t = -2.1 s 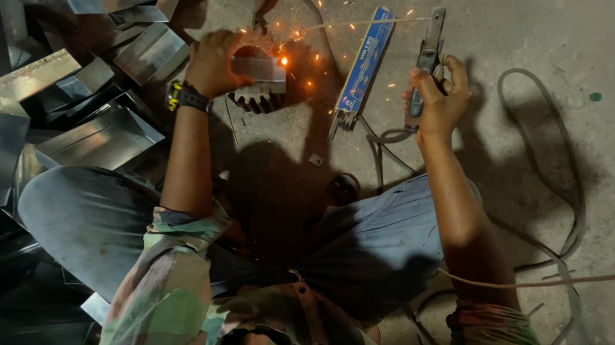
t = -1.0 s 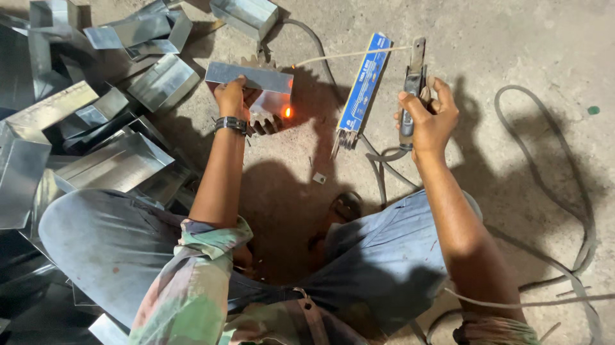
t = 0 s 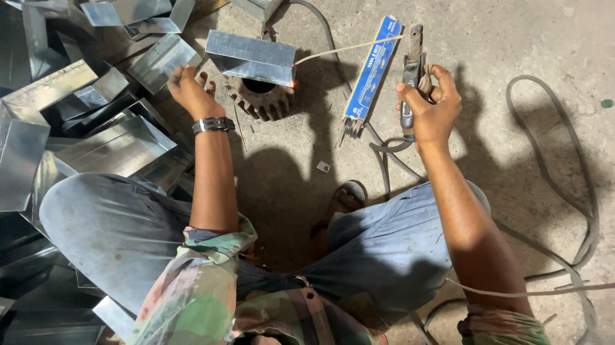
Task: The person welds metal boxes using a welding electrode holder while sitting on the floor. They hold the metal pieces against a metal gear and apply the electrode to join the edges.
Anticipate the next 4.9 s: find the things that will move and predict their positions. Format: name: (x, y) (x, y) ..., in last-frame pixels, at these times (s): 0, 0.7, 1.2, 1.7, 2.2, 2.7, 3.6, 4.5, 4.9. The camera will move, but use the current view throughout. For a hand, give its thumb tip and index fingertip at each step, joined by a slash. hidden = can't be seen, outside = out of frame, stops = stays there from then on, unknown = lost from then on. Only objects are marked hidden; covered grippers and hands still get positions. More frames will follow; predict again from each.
welding electrode holder with rod: (412, 81) (414, 80) (414, 78) (424, 77) (413, 78) (411, 78) (405, 74) (403, 76) (409, 72)
open sheet-metal box: (251, 58) (251, 58) (251, 58) (251, 58) (247, 55) (242, 73) (248, 72) stops
left hand: (191, 69)/(180, 69) (184, 64)/(183, 68) (194, 70)/(189, 68) (206, 66)/(202, 65) (230, 49)/(219, 44) (257, 54)/(257, 49) (183, 7)/(176, 7) (186, 14)/(183, 8) (184, 12)/(180, 6)
right hand: (403, 87)/(423, 66) (406, 90)/(421, 69) (406, 90)/(417, 70) (411, 83)/(431, 64) (402, 82)/(421, 66) (400, 84)/(421, 66) (396, 85)/(414, 63) (393, 86)/(410, 69) (397, 84)/(418, 64)

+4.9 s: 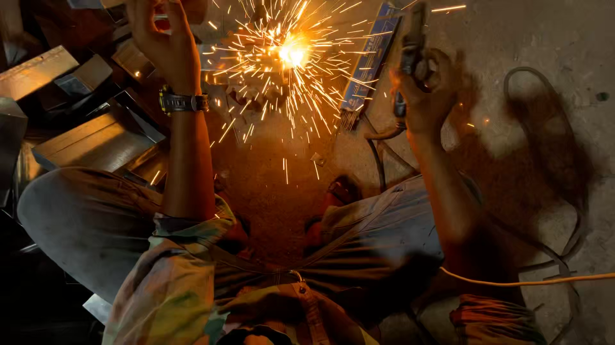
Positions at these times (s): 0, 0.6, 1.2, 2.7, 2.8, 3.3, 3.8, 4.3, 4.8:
welding electrode holder with rod: (410, 59) (426, 43) (440, 49) (404, 41) (397, 50) (408, 38) (401, 42) (396, 41) (393, 42)
open sheet-metal box: (240, 63) (244, 74) outside hidden hidden hidden hidden hidden hidden
open sheet-metal box: (96, 144) (96, 144) hidden (192, 120) (194, 120) (205, 66) (245, 50) (235, 41) (235, 41)
left hand: outside (247, 85)/(252, 60) (226, 44)/(228, 14) (206, 130)/(205, 131) (200, 124)/(200, 127) (213, 61)/(207, 56) (239, 47)/(235, 54) (179, 76)/(169, 76) (178, 72)/(171, 70)
right hand: (397, 72)/(420, 50) (421, 35)/(438, 21) (437, 41)/(452, 28) (397, 39)/(411, 24) (389, 45)/(395, 38) (399, 33)/(409, 18) (389, 46)/(402, 21) (385, 43)/(396, 17) (385, 48)/(388, 29)

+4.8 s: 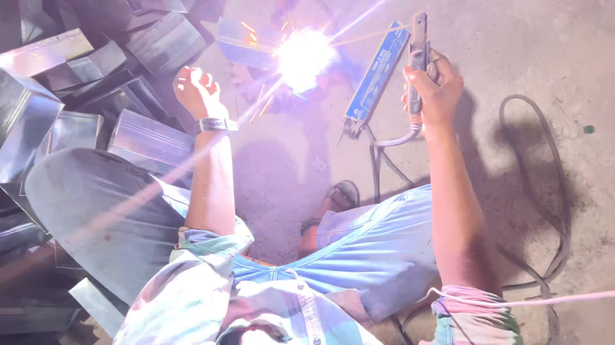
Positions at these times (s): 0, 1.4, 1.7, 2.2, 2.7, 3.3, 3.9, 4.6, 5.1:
open sheet-metal box: (258, 46) (258, 46) (259, 45) (251, 63) (254, 57) (254, 57) (254, 57) (254, 68) (253, 78)
left hand: (196, 71)/(188, 68) (214, 67)/(216, 66) (243, 35)/(236, 34) (270, 49)/(271, 46) (219, 12)/(218, 11) (212, 0)/(202, 9) (209, 18)/(219, 1) (255, 91)/(249, 68) (232, 52)/(240, 60)

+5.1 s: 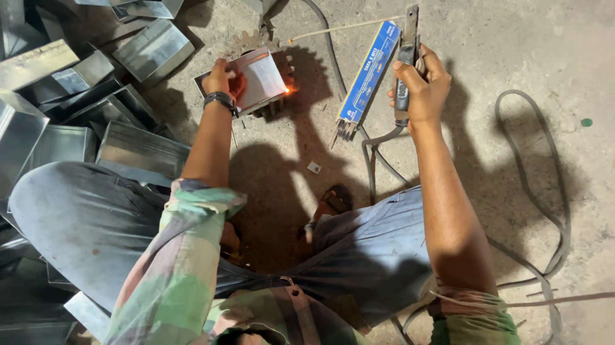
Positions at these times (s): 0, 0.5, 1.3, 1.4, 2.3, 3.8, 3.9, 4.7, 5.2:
welding electrode holder with rod: (406, 63) (403, 64) (398, 65) (397, 64) (391, 65) (391, 61) (391, 62) (395, 65) (399, 65)
open sheet-metal box: (243, 81) (239, 53) (243, 48) (243, 48) (242, 49) (234, 48) stops
left hand: (221, 56)/(230, 64) (230, 46)/(232, 47) (175, 59)/(170, 58) (175, 59)/(168, 58) (223, 80)/(231, 45) (172, 63)/(160, 31) (171, 64)/(161, 33) (175, 63)/(165, 34) (176, 60)/(170, 33)
right hand: (397, 64)/(405, 44) (394, 66)/(402, 45) (390, 71)/(399, 44) (389, 72)/(398, 46) (382, 74)/(402, 46) (387, 70)/(394, 39) (387, 70)/(395, 40) (391, 66)/(392, 47) (398, 69)/(396, 51)

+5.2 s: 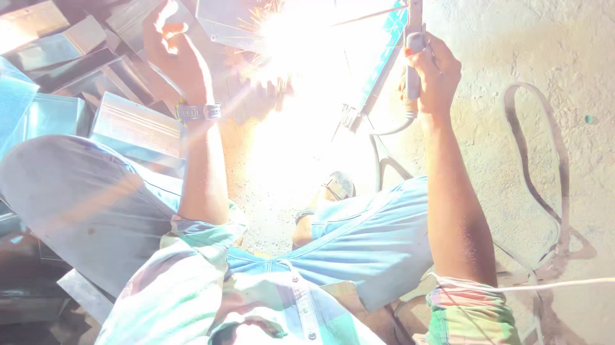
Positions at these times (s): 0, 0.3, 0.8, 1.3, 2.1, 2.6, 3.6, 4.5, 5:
welding electrode holder with rod: (414, 50) (414, 47) (414, 44) (418, 45) (418, 50) (409, 47) (404, 46) (443, 38) (480, 40)
open sheet-metal box: (240, 25) (240, 25) (240, 25) (237, 28) (243, 47) (245, 51) (245, 51) (240, 55) (251, 77)
left hand: (177, 36)/(171, 5) (181, 40)/(175, 11) (179, 33)/(170, 8) (214, 29)/(206, 34) (257, 25)/(253, 24) outside outside (248, 52)/(233, 5) (243, 82)/(244, 65)
right hand: (413, 54)/(412, 34) (416, 54)/(413, 35) (413, 49)/(411, 35) (413, 42)/(412, 29) (414, 49)/(423, 27) (405, 48)/(415, 24) (398, 51)/(403, 31) (445, 28)/(447, 16) (485, 29)/(480, 30)

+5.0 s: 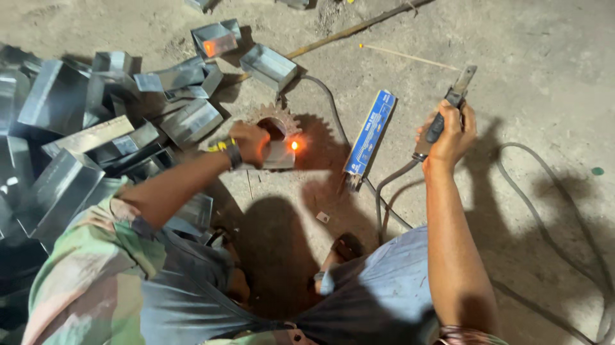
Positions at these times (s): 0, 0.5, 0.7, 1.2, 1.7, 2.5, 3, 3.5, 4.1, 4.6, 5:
welding electrode holder with rod: (445, 113) (440, 116) (439, 115) (431, 110) (427, 112) (397, 120) (385, 117) (385, 116) (387, 117) stops
open sheet-metal box: (190, 213) (190, 213) (190, 213) (176, 211) (172, 203) (257, 120) stops
right hand: (446, 104)/(443, 105) (444, 105)/(441, 108) (442, 105)/(440, 108) (434, 101)/(433, 103) (431, 103)/(429, 104) (391, 117)/(396, 101) (379, 119)/(386, 101) (380, 121)/(383, 105) (383, 121)/(385, 105) (381, 115)/(387, 97) (384, 112)/(389, 95)

